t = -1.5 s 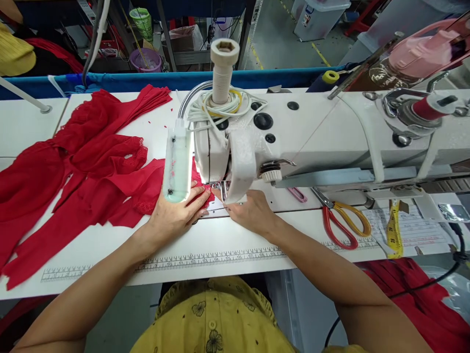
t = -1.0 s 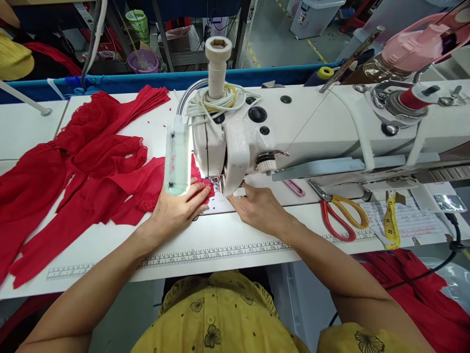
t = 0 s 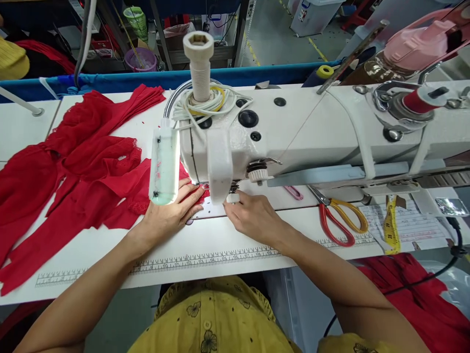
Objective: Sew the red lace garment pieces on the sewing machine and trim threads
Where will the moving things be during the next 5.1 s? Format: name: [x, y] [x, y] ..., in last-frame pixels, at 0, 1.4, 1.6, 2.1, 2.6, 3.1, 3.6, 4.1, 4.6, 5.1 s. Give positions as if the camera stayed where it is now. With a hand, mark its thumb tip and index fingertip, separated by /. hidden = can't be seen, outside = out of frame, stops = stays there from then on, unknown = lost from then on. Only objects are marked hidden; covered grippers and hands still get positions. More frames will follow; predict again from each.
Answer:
red lace bra: [140, 192] hidden [120, 208] outside [206, 237] [201, 230] [201, 227] [197, 227] [200, 225] [203, 218]
thin metal awl: hidden [219, 220] [214, 240] [222, 252] [231, 265] [245, 188] hidden hidden hidden hidden
right hand: [232, 204]/[231, 210] [219, 211]/[216, 210] [208, 229]/[204, 228] [203, 336]/[212, 325] [239, 247]/[226, 237] [251, 199]/[252, 189] [212, 208]/[218, 212] [204, 219]/[220, 221] [207, 228]/[204, 219] [208, 233]/[207, 214]

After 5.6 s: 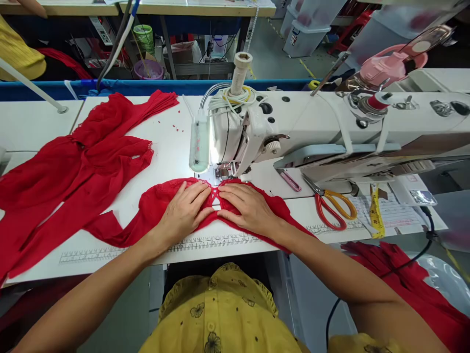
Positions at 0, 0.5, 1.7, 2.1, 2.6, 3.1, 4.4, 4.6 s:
left hand: [213, 208]/[214, 190] [210, 207]/[216, 191] [209, 210]/[213, 202] stops

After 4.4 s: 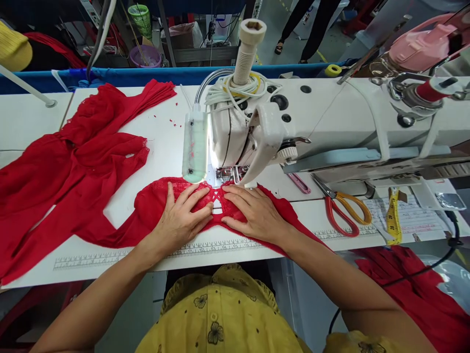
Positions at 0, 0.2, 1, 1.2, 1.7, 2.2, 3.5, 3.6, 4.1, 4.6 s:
red lace bra: [217, 202] [217, 203] [217, 202] [216, 204] [216, 210] [216, 207] [177, 247] [169, 254] [172, 252] [165, 258]
left hand: [208, 216]/[212, 209] [207, 216]/[212, 209] [208, 215]/[212, 205] [210, 216]/[209, 200] [197, 205]/[197, 196] [193, 201]/[194, 194] [185, 207]/[174, 209] [180, 214]/[169, 212] [168, 221]/[169, 203] [172, 229]/[173, 228]
right hand: [224, 219]/[222, 195] [224, 219]/[221, 195] [223, 219]/[221, 195] [223, 220]/[220, 196] [246, 222]/[237, 213] [254, 211]/[247, 203] [181, 279]/[170, 270] [195, 235]/[182, 232] [187, 219]/[181, 211] [186, 236]/[178, 215]

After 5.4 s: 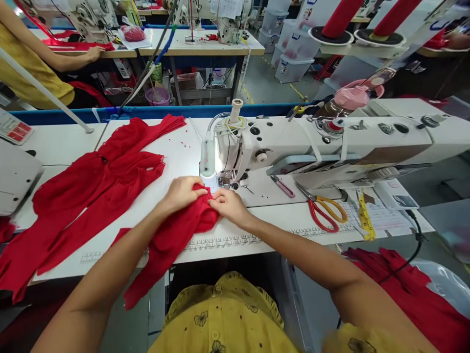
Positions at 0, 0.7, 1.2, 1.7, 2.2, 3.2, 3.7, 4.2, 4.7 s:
red lace bra: [184, 224] [188, 217] [188, 210] [189, 210] [187, 210] stops
left hand: [203, 188]/[200, 189] [216, 204]/[218, 195] [215, 197]/[219, 191] [214, 194]/[219, 187] [218, 195]/[222, 186] [220, 198]/[221, 188] [222, 196]/[223, 188] [218, 195]/[217, 190] [213, 193]/[217, 190]
right hand: [206, 200]/[211, 199] [225, 204]/[221, 201] [228, 200]/[220, 190] [228, 200]/[219, 191] [228, 199]/[221, 189] [231, 199]/[224, 194] [230, 198]/[227, 198] stops

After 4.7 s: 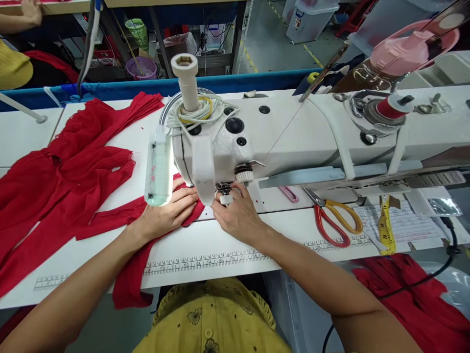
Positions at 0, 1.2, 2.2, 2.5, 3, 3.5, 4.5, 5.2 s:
red lace bra: [154, 224] [149, 234] [146, 250] [174, 260] [197, 232] [201, 227] [196, 222] [196, 217]
left hand: [192, 203]/[199, 197] [151, 207]/[155, 200] [151, 237]/[152, 235] [166, 237]/[163, 215] [162, 224]/[165, 209] [197, 236]/[196, 217] [192, 226]/[192, 208] [192, 228]/[194, 206]
right hand: [217, 204]/[213, 205] [218, 203]/[211, 202] [161, 281]/[157, 267] [187, 281]/[184, 262] [232, 224]/[225, 213] [214, 231]/[204, 228] [199, 234]/[197, 213] [201, 235]/[195, 216]

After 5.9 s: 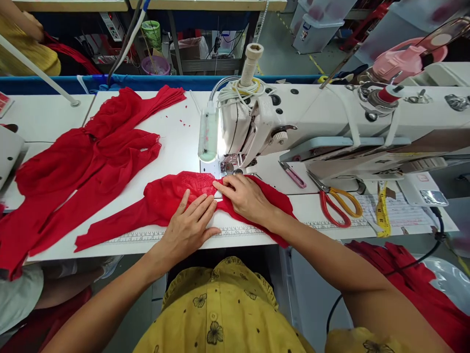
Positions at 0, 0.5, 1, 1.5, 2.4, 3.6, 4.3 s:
left hand: [220, 225]/[220, 203] [221, 223]/[221, 206] [221, 207]/[221, 188] [220, 206]/[221, 188] [209, 186]/[207, 170] [206, 194]/[212, 189] [214, 204]/[223, 193]
right hand: [228, 190]/[214, 184] [237, 185]/[217, 179] [230, 200]/[221, 193] [237, 202]/[223, 195] [257, 182]/[253, 173] [233, 220]/[216, 214] [229, 189]/[218, 183]

